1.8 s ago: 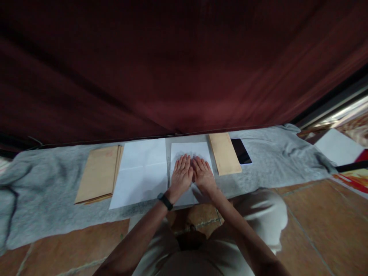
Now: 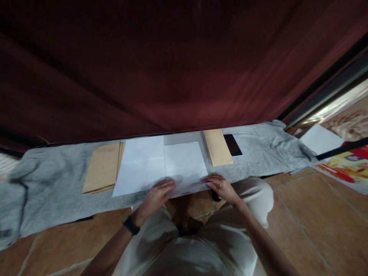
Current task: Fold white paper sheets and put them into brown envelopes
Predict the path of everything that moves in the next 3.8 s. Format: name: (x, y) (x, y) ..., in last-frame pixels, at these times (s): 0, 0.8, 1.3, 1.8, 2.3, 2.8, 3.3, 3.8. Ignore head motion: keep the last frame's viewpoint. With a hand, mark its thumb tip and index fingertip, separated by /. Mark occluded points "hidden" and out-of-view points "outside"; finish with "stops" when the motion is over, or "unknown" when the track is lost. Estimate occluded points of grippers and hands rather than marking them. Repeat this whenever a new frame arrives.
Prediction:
white paper sheet: (186, 167) (184, 160) (183, 158) stops
left hand: (173, 192)/(177, 189) (168, 167)/(167, 169) (168, 163)/(167, 163) (168, 161)/(168, 161) (167, 158)/(166, 159) (167, 154)/(165, 157) stops
right hand: (208, 183)/(204, 182) (202, 162)/(203, 165) (201, 158)/(202, 159) (201, 156)/(202, 157) (200, 153)/(202, 155) (199, 150)/(201, 152) stops

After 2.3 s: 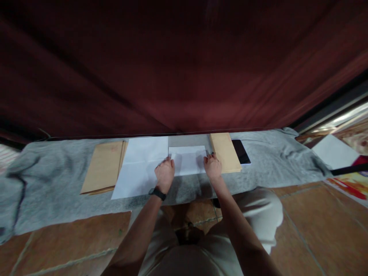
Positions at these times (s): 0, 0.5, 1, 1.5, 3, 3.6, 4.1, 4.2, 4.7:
left hand: (171, 161)/(170, 162) (171, 157)/(169, 159) (171, 155)/(169, 157) (171, 154)/(168, 157) (171, 154)/(169, 156) (189, 161)/(188, 154) (188, 164)/(187, 155) stops
right hand: (206, 158)/(208, 160) (205, 155)/(207, 156) (204, 153)/(207, 154) (204, 152)/(207, 154) (189, 161)/(192, 152) (190, 162)/(191, 152) (190, 161)/(191, 152) (191, 162)/(191, 152) (196, 161)/(198, 153)

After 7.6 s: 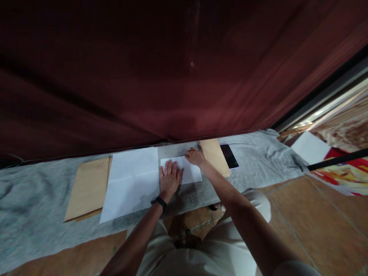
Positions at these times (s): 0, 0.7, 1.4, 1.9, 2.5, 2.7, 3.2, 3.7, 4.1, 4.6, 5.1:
left hand: (180, 171)/(176, 163) (183, 174)/(180, 165) (179, 171)/(175, 163) (182, 182)/(181, 172) (182, 183)/(181, 172) (186, 178)/(184, 168) (178, 173)/(172, 164) (185, 179)/(182, 169) (181, 181)/(175, 171) stops
right hand: (187, 156)/(187, 156) (187, 169)/(186, 162) (189, 175)/(189, 166) (188, 175)/(188, 165) (188, 175)/(189, 165) (189, 175)/(188, 166) (188, 175)/(188, 166) (189, 176)/(188, 166) (192, 180)/(197, 169) (195, 191)/(198, 178) (190, 169)/(191, 160)

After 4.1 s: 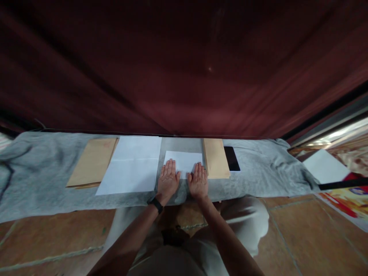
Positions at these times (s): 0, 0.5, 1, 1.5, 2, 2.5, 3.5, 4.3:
left hand: (179, 173)/(174, 162) (181, 173)/(175, 162) (181, 174)/(176, 162) (181, 174)/(176, 162) (182, 164)/(182, 155) (177, 171)/(177, 161) (180, 189)/(181, 176) (181, 190)/(182, 177)
right hand: (190, 174)/(197, 164) (190, 185)/(195, 173) (189, 163)/(191, 155) (187, 170)/(188, 161) (187, 171)/(188, 162) (187, 171)/(188, 162) (188, 186)/(189, 175) (195, 188)/(200, 177)

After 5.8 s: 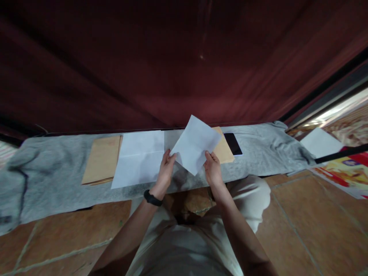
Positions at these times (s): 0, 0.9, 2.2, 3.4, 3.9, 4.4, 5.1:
white paper sheet: (195, 145) (187, 159) stops
left hand: (176, 155)/(173, 151) (173, 160)/(172, 150) (174, 160)/(173, 148) (185, 162)/(182, 152) (192, 178)/(194, 169) stops
right hand: (206, 153)/(202, 150) (200, 170)/(197, 171) (189, 166)/(187, 158) (192, 165)/(190, 157) (196, 162)/(191, 156) (200, 141)/(199, 139) (206, 141)/(206, 135)

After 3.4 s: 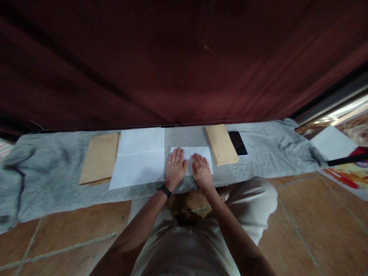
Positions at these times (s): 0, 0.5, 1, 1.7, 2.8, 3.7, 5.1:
left hand: (186, 161)/(183, 151) (193, 179)/(196, 170) (193, 179)/(196, 169) (193, 178)/(197, 169) (192, 180)/(195, 172) (190, 184)/(192, 175) (194, 164)/(194, 153)
right hand: (193, 166)/(191, 157) (197, 162)/(193, 155) (203, 139)/(201, 137) (209, 140)/(209, 133) (192, 159)/(189, 153) (203, 183)/(200, 172) (203, 176)/(200, 167)

